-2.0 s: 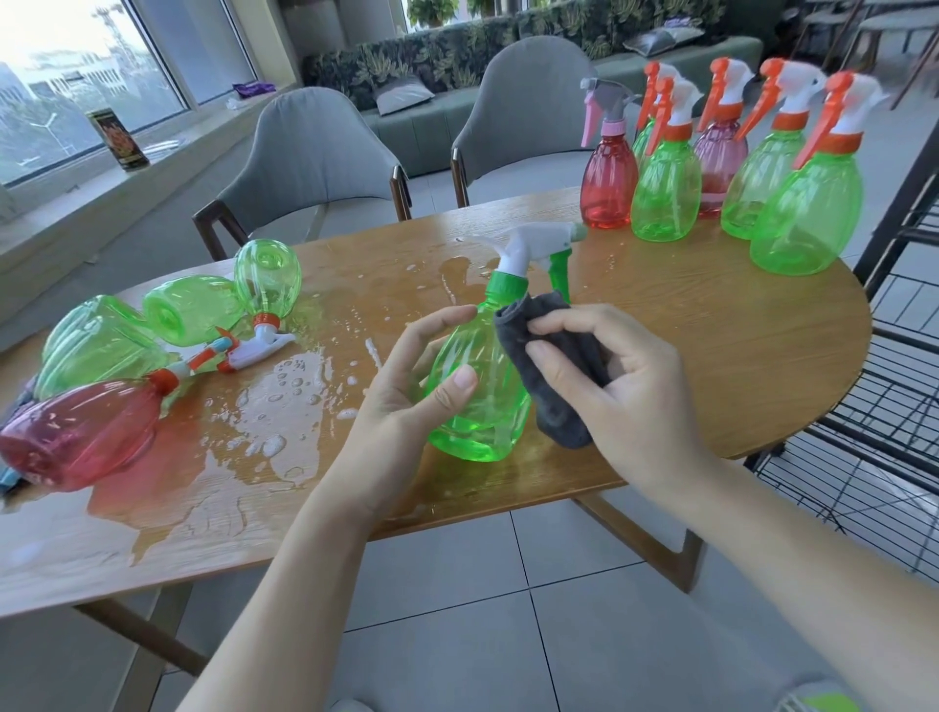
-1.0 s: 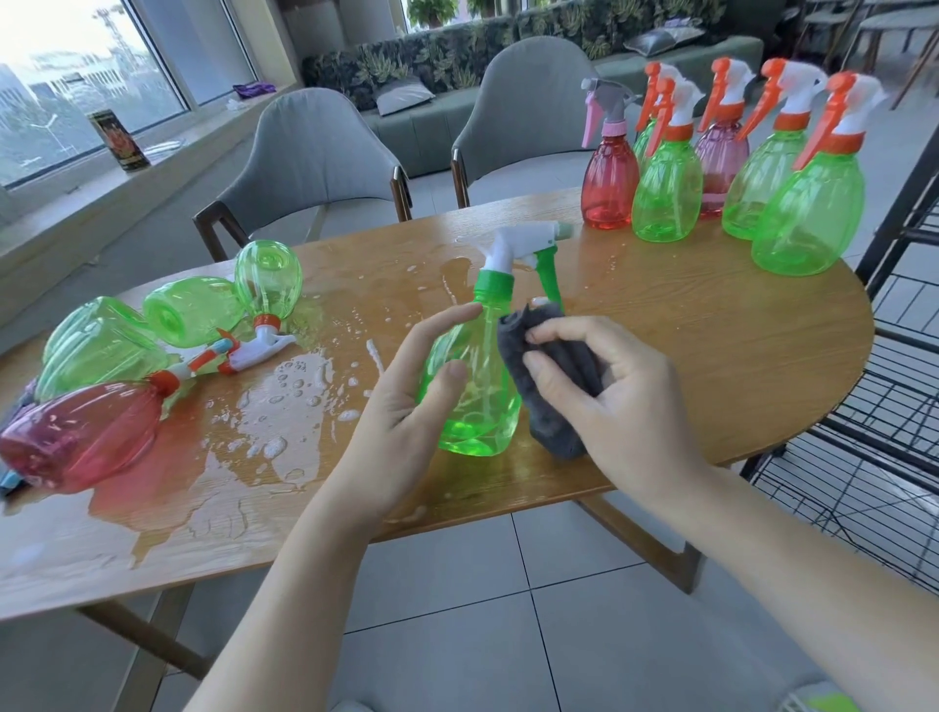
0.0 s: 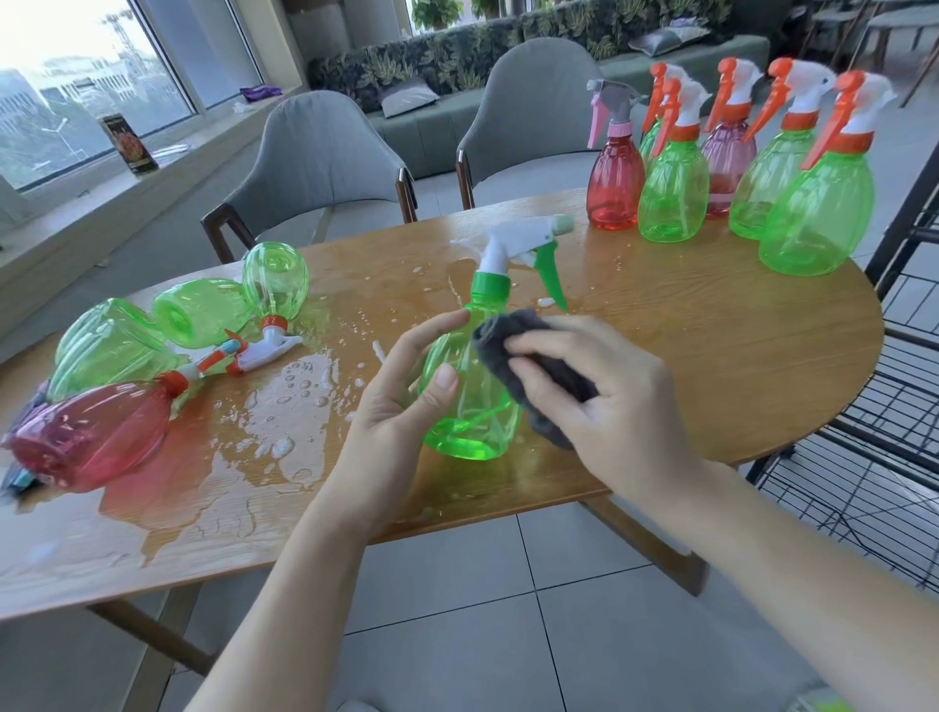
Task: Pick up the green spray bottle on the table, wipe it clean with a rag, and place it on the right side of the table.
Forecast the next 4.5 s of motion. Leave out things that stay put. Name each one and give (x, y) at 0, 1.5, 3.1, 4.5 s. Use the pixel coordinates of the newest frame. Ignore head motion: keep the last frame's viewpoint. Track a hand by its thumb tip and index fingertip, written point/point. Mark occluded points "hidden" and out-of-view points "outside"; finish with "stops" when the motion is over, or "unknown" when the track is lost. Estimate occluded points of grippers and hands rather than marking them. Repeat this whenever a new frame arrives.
green spray bottle with green trigger: (474, 370) (506, 371) (490, 336) (572, 325)
dark gray rag: (531, 373) (584, 363) (591, 355) (666, 268)
left hand: (460, 368)/(467, 322) (471, 371)/(497, 315) (476, 295)/(479, 287) (605, 375)/(576, 283)
right hand: (528, 358)/(522, 341) (569, 348)/(563, 324) (590, 334)/(583, 321) (661, 244)/(661, 222)

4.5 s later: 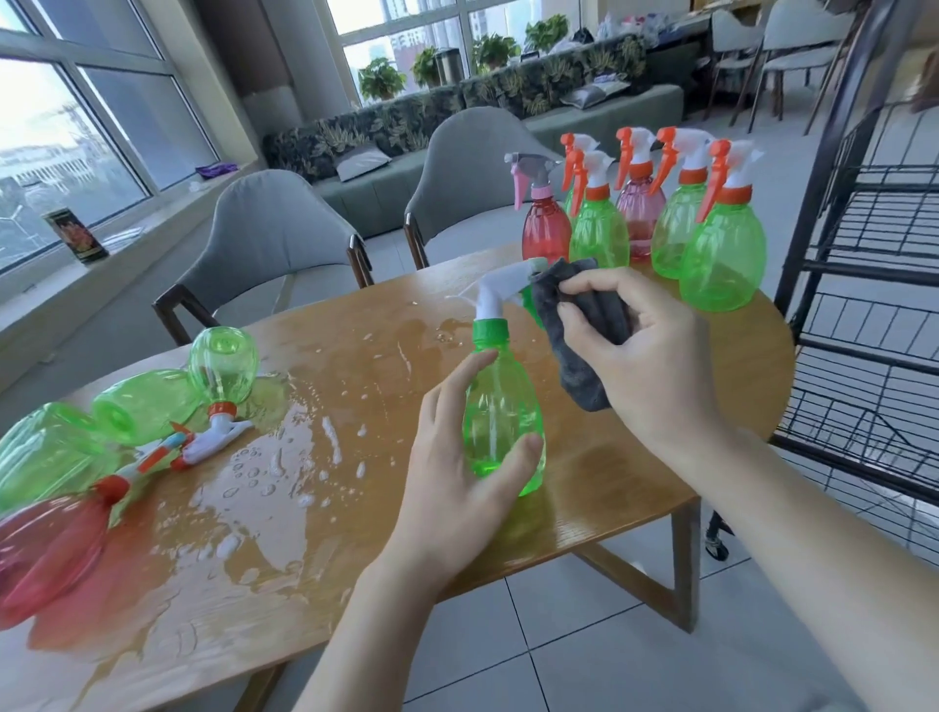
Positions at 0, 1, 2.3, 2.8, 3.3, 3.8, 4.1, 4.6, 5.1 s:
green spray bottle with green trigger: (499, 393) (513, 395) (498, 403) (487, 398) (514, 423) (507, 412) (487, 395) (512, 413) (518, 406)
dark gray rag: (580, 330) (584, 344) (576, 348) (624, 359) (616, 323) (601, 344) (567, 416) (570, 415) (565, 406)
left hand: (536, 439)/(497, 354) (540, 461)/(504, 356) (531, 464)/(485, 365) (520, 467)/(483, 369) (522, 507)/(531, 384) (520, 491)/(518, 372) (514, 467)/(457, 351) (546, 488)/(504, 368) (537, 482)/(509, 380)
right hand: (571, 309)/(568, 289) (575, 340)/(578, 319) (567, 322)/(552, 286) (610, 327)/(583, 301) (611, 309)/(577, 296) (590, 301)/(575, 275) (544, 379)/(539, 383) (521, 351)/(526, 351) (507, 342)/(522, 360)

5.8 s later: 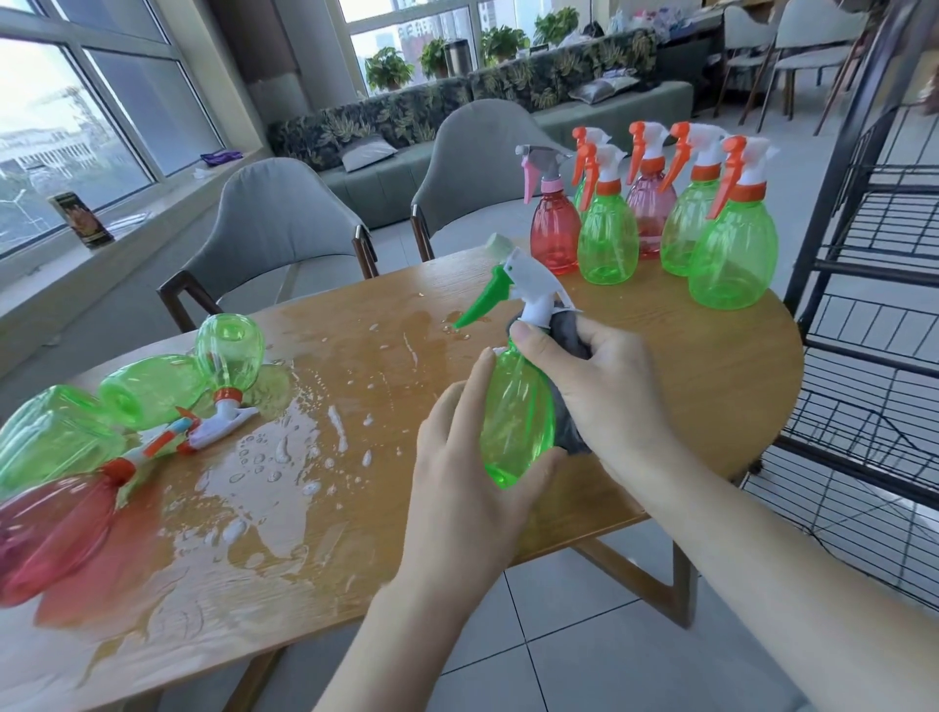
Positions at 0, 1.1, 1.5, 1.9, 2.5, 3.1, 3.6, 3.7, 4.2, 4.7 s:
green spray bottle with green trigger: (519, 393) (511, 396) (507, 406) (509, 386) (524, 387) (522, 389) (526, 389) (523, 389) (527, 388) (607, 282)
dark gray rag: (565, 374) (552, 347) (533, 363) (612, 340) (572, 293) (582, 291) (596, 318) (584, 333) (617, 355) (714, 361)
left hand: (559, 459)/(494, 347) (569, 478)/(498, 348) (554, 453)/(490, 349) (543, 448)/(490, 348) (558, 454)/(509, 353) (556, 454)/(507, 354) (555, 455)/(509, 355) (553, 453)/(508, 354) (564, 456)/(511, 356) (640, 327)/(576, 278)
right hand: (514, 326)/(532, 368) (532, 332)/(532, 300) (514, 359)/(498, 340) (593, 317)/(584, 283) (567, 283)/(562, 260) (580, 270)/(581, 244) (585, 297)/(577, 274) (573, 316)/(559, 294) (605, 316)/(601, 297) (711, 315)/(710, 306)

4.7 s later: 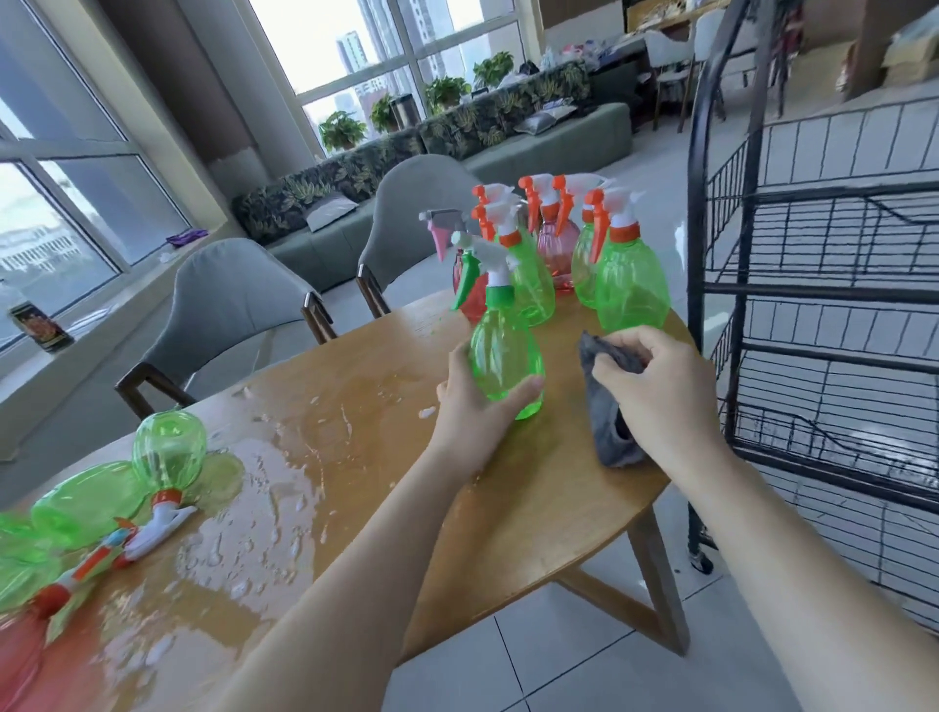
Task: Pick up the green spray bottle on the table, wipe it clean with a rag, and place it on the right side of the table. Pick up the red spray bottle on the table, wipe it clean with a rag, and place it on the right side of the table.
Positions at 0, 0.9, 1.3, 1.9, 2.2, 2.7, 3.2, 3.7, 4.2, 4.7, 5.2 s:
green spray bottle with green trigger: (503, 338) (544, 281) (466, 330) stops
red spray bottle with orange trigger and blue nozzle: (18, 646) (18, 646) (18, 646) outside (17, 661) (168, 570) (362, 483) (403, 475) (398, 478) (389, 469) (394, 471)
dark gray rag: (612, 401) (645, 396) (523, 452) (177, 673) (156, 683) (271, 606) (455, 487) (432, 473) (435, 500) (420, 525) (410, 525)
left hand: (540, 376)/(481, 334) (569, 314)/(505, 295) (435, 388)/(381, 367) outside outside (129, 649)/(116, 537) (355, 539)/(304, 456) (400, 540)/(360, 446) (390, 536)/(355, 442) (338, 493)/(343, 439) (346, 499)/(352, 443)
right hand: (600, 357)/(599, 347) (635, 348)/(632, 342) (499, 402)/(499, 396) (124, 618)/(133, 610) (102, 633)/(111, 624) (225, 552)/(234, 543) (430, 447)/(412, 427) (410, 437)/(383, 415) (406, 477)/(386, 456) (397, 513)/(376, 491) (385, 506)/(372, 483)

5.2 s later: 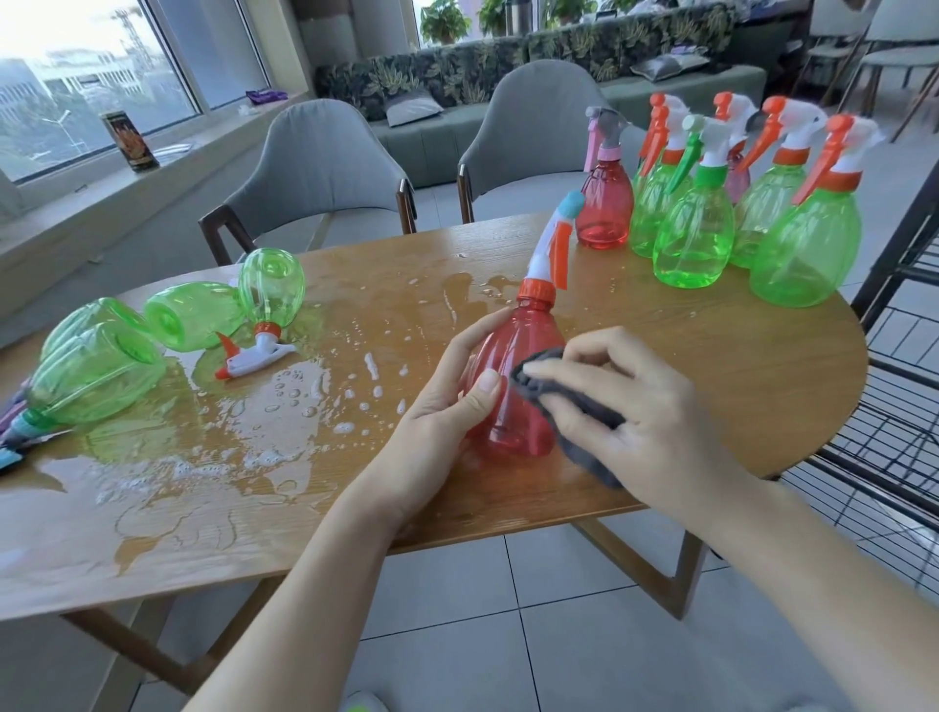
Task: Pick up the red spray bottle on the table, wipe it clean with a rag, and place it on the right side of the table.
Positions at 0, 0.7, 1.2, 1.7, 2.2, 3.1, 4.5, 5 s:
red spray bottle with orange trigger and blue nozzle: (516, 364) (510, 380) (501, 357) (514, 375) (496, 364) (518, 376) (506, 392) (497, 369)
dark gray rag: (572, 408) (580, 392) (528, 436) (586, 380) (563, 411) (587, 383) (570, 399) (517, 434)
left hand: (501, 368)/(514, 317) (495, 376)/(507, 320) (481, 345)/(501, 303) (495, 372)/(509, 316) (487, 353)/(497, 309) (518, 373)/(509, 318) (494, 379)/(513, 336) (473, 357)/(493, 322)
right hand: (551, 383)/(538, 358) (556, 359)/(542, 328) (519, 439)/(501, 413) (565, 344)/(589, 341) (539, 409)/(545, 390) (569, 364)/(575, 329) (555, 392)/(550, 360) (524, 444)/(517, 422)

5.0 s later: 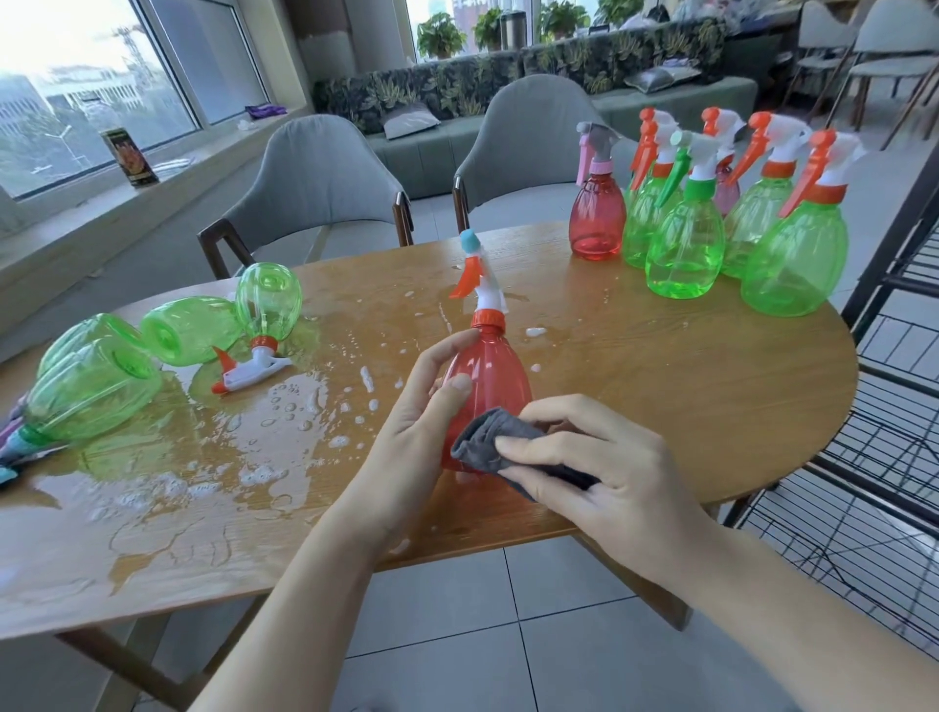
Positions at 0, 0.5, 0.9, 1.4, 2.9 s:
red spray bottle with orange trigger and blue nozzle: (489, 385) (501, 404) (490, 405) (483, 383) (474, 382)
dark gray rag: (511, 448) (568, 387) (558, 399) (485, 460) (482, 453)
left hand: (467, 371)/(486, 336) (474, 394)/(498, 351) (452, 396)/(496, 357) (452, 366)/(473, 340) (455, 374)/(467, 338)
right hand: (517, 458)/(510, 435) (555, 372)/(554, 347) (543, 386)/(537, 358) (500, 466)/(486, 447) (498, 452)/(486, 432)

